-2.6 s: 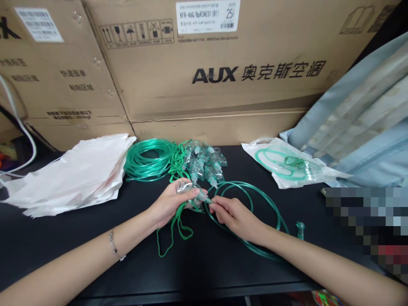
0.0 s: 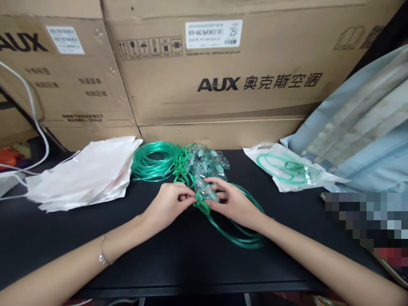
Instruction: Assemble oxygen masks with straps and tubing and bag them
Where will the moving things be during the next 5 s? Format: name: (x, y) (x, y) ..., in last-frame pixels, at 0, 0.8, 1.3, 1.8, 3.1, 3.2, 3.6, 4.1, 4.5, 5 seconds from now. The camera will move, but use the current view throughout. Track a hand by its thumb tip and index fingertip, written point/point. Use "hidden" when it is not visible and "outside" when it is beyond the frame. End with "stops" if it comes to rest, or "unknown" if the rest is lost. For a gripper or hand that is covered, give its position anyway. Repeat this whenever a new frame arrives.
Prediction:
oxygen mask with green strap and tubing: (220, 208) (231, 208) (233, 209) (234, 211) (231, 216) (223, 214) (212, 213) stops
left hand: (196, 201)/(197, 204) (210, 203)/(214, 186) (216, 192)/(215, 198) (212, 192)/(211, 194) (209, 229)/(211, 224) (197, 224)/(201, 220) (178, 212)/(184, 201) (178, 223)/(190, 196) (179, 223)/(189, 195) (145, 174)/(144, 162)
right hand: (206, 201)/(202, 181) (223, 186)/(216, 184) (223, 186)/(216, 185) (218, 194)/(214, 186) (240, 192)/(232, 188) (233, 192)/(226, 189) (242, 213)/(226, 198) (245, 226)/(226, 207) (245, 225)/(226, 206) (247, 218)/(229, 197)

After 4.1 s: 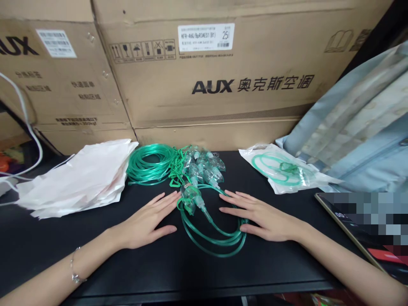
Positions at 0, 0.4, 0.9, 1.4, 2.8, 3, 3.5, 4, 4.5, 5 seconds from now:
oxygen mask with green strap and tubing: (207, 216) (207, 216) (207, 216) (207, 216) (212, 226) (211, 227) (208, 211) (214, 206) (215, 203) (219, 202)
white and clear packaging bag: (83, 173) (83, 173) (83, 173) (89, 143) (240, 173) (241, 173) (242, 168) (245, 168) (257, 162) (236, 177)
left hand: (174, 226)/(185, 198) (175, 226)/(185, 198) (140, 178)/(139, 166) (80, 159)/(86, 159) (205, 212)/(190, 197) (203, 217)/(194, 192) (210, 199)/(205, 176) (212, 192)/(212, 174) (220, 191)/(203, 157) (220, 187)/(206, 186)
right hand: (240, 228)/(221, 209) (240, 227)/(221, 208) (242, 220)/(224, 199) (245, 199)/(229, 180) (224, 185)/(231, 191) (226, 185)/(229, 190) (228, 177)/(224, 175) (236, 167)/(228, 166) (232, 176)/(222, 176) (225, 193)/(216, 189)

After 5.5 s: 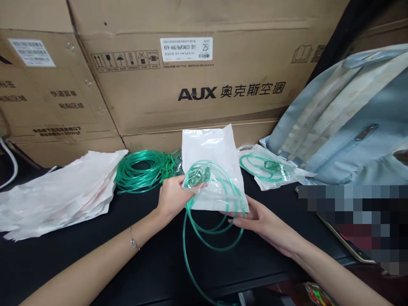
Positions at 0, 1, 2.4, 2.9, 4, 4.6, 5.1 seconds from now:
oxygen mask with green strap and tubing: (209, 197) (205, 189) (199, 185) (202, 184) (212, 228) (195, 238) (199, 227)
white and clear packaging bag: (212, 168) (202, 175) (202, 180) (203, 182) (218, 228) (195, 232) (195, 226)
left hand: (203, 185)/(192, 191) (201, 208)/(185, 193) (198, 207)/(193, 198) (201, 209)/(195, 199) (206, 174)/(207, 158) (203, 180)/(204, 178) (194, 172)/(189, 171)
right hand: (233, 216)/(227, 190) (219, 187)/(216, 191) (224, 221)/(212, 202) (233, 211)/(234, 191) (228, 173)/(225, 164) (200, 187)/(199, 179) (218, 162)/(211, 166)

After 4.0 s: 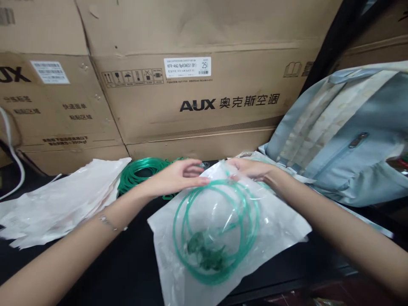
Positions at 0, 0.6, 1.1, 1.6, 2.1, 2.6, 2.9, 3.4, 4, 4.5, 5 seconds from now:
oxygen mask with green strap and tubing: (214, 234) (197, 244) (200, 234) (208, 231) (213, 237) (210, 231) (205, 223) (201, 199) (274, 168) (260, 166) (268, 170)
white and clear packaging bag: (220, 234) (196, 238) (196, 232) (210, 233) (213, 234) (212, 232) (206, 225) (200, 202) (269, 167) (260, 167) (267, 170)
left hand: (207, 181)/(207, 166) (204, 186)/(205, 184) (195, 179)/(191, 178) (187, 189)/(184, 176) (188, 190)/(188, 181) (189, 181)/(190, 177) (185, 173)/(187, 173) (176, 162)/(177, 159) (186, 208)/(192, 200) (187, 213)/(192, 208) (190, 218)/(194, 215)
right hand: (228, 180)/(225, 171) (201, 194)/(200, 186) (218, 169)/(212, 173) (211, 177)/(210, 175) (210, 189)/(205, 179) (211, 181)/(212, 179) (214, 177)/(210, 180) (218, 185)/(210, 181) (288, 152)/(282, 157) (244, 173)/(248, 159) (269, 170)/(267, 160)

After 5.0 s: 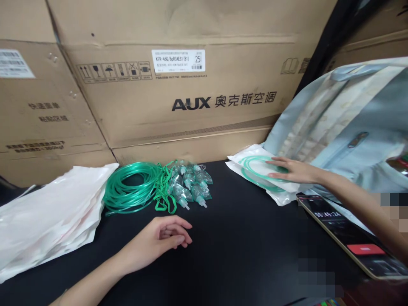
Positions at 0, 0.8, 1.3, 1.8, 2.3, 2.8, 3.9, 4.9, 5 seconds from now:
clear oxygen mask without strap: (199, 193) (199, 193) (199, 193) (199, 193) (199, 193) (199, 193) (199, 193) (191, 204) (190, 206)
left hand: (186, 236)/(191, 230) (277, 203)/(275, 198) (257, 236)/(261, 219) (173, 260)/(186, 224) (173, 260)/(186, 224) (180, 249)/(185, 230) (176, 239)/(187, 229) (188, 224)/(185, 206) (188, 225)/(185, 208)
right hand: (268, 173)/(265, 162) (265, 170)/(265, 158) (260, 160)/(256, 141) (205, 261)/(188, 223) (205, 260)/(187, 225) (195, 239)/(186, 225) (203, 214)/(198, 199) (209, 173)/(208, 168) (206, 164)/(205, 160)

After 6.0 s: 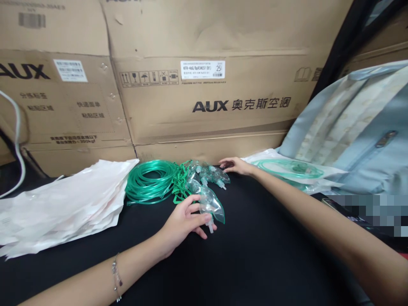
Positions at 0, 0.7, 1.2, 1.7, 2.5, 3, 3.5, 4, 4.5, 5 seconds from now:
clear oxygen mask without strap: (210, 206) (201, 215) (200, 215) (212, 219) (212, 215) (213, 216) (211, 216) (215, 220) (217, 228) (217, 225)
small metal nose clip: (222, 174) (224, 198) (218, 208) (221, 199) (217, 206) (216, 214) (214, 215) (213, 215) (215, 214) (217, 206)
left hand: (214, 215)/(209, 201) (222, 226)/(207, 202) (215, 218)/(203, 219) (226, 225)/(218, 222) (222, 218)/(218, 212) (225, 219)/(220, 214) (222, 219)/(214, 222) (223, 220)/(214, 227) (225, 221)/(216, 230) (212, 207)/(212, 220)

